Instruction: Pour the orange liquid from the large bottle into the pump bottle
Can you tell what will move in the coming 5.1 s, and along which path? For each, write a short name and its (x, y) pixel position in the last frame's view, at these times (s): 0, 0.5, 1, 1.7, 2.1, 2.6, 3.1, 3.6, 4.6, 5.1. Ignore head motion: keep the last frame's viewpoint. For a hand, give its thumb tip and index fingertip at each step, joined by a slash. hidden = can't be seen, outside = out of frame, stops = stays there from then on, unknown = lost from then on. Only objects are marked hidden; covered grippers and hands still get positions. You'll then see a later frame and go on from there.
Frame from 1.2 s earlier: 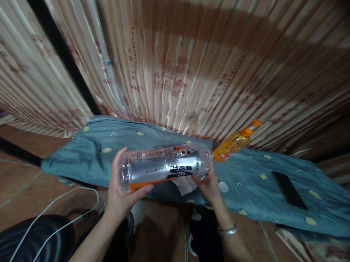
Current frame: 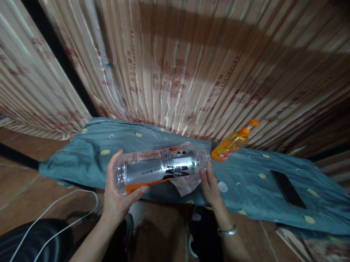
right hand: (200, 169)/(200, 157) (196, 170)/(201, 156) (190, 172)/(203, 154) stops

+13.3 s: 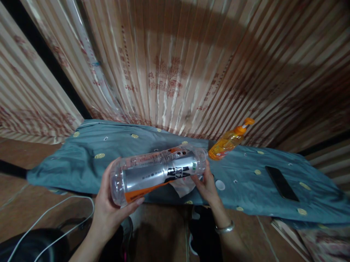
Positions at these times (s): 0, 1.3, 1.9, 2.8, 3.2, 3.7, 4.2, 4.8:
right hand: (190, 172)/(200, 154) (191, 172)/(199, 154) (190, 172)/(199, 154) (190, 172)/(200, 154) (190, 172)/(199, 154) (190, 172)/(200, 154) (200, 168)/(201, 154) (200, 167)/(202, 153)

